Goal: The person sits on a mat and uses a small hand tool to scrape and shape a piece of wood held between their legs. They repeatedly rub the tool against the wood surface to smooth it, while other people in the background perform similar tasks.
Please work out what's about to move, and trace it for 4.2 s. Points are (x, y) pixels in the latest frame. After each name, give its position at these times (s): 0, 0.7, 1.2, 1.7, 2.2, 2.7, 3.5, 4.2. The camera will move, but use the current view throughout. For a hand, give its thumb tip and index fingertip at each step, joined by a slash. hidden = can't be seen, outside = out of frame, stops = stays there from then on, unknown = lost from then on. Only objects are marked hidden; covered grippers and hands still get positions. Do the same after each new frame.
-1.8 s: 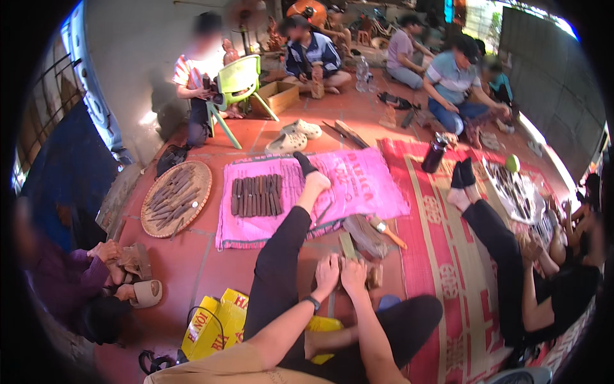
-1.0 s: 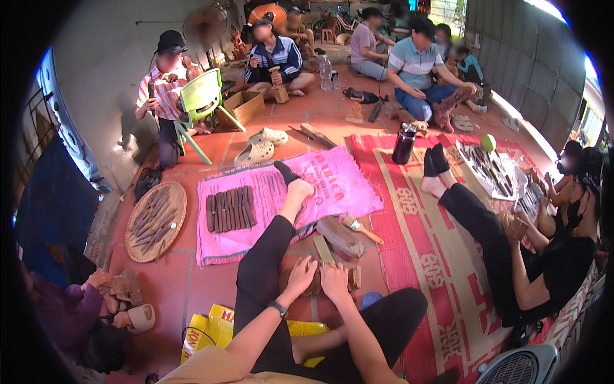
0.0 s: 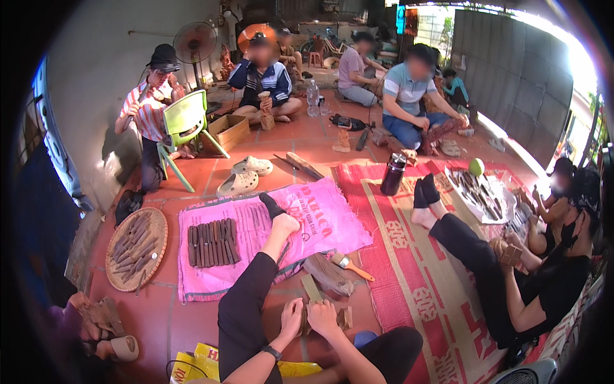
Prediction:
right hand: (308, 306)/(312, 308) (303, 305)/(309, 307) (308, 304)/(315, 308) (314, 308)/(316, 310) (320, 296)/(327, 298) (322, 296)/(328, 296) (309, 306)/(312, 309) (306, 307)/(311, 309)

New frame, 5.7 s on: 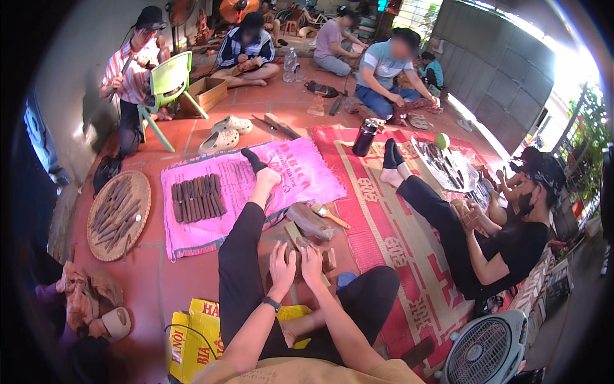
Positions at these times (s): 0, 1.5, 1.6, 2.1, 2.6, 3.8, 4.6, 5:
left hand: (293, 252)/(286, 243) (282, 255)/(275, 250) (283, 256)/(275, 251) (285, 258)/(280, 253) (292, 254)/(284, 244) (281, 246)/(283, 245) (385, 174)/(383, 142) (393, 160)/(395, 129)
right hand: (303, 249)/(305, 246) (310, 266)/(303, 263) (311, 266)/(303, 263) (295, 251)/(296, 248) (295, 254)/(295, 249) (292, 249)/(294, 252) stops

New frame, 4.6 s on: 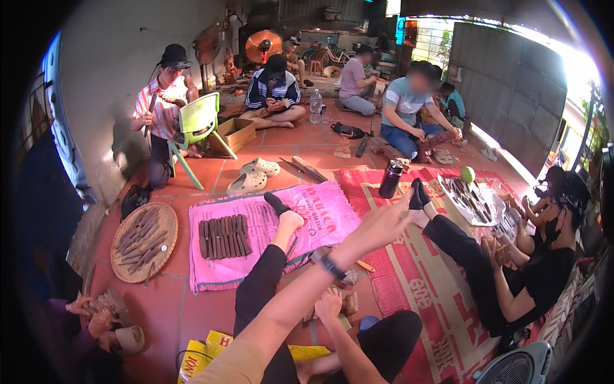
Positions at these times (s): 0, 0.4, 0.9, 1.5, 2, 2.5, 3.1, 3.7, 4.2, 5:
left hand: (411, 219)/(410, 187) (418, 205)/(419, 173) (360, 271)/(370, 247) (424, 252)/(435, 218) (316, 293)/(309, 285) (314, 291)/(312, 286) (314, 292)/(313, 288) (306, 291)/(311, 291) stops

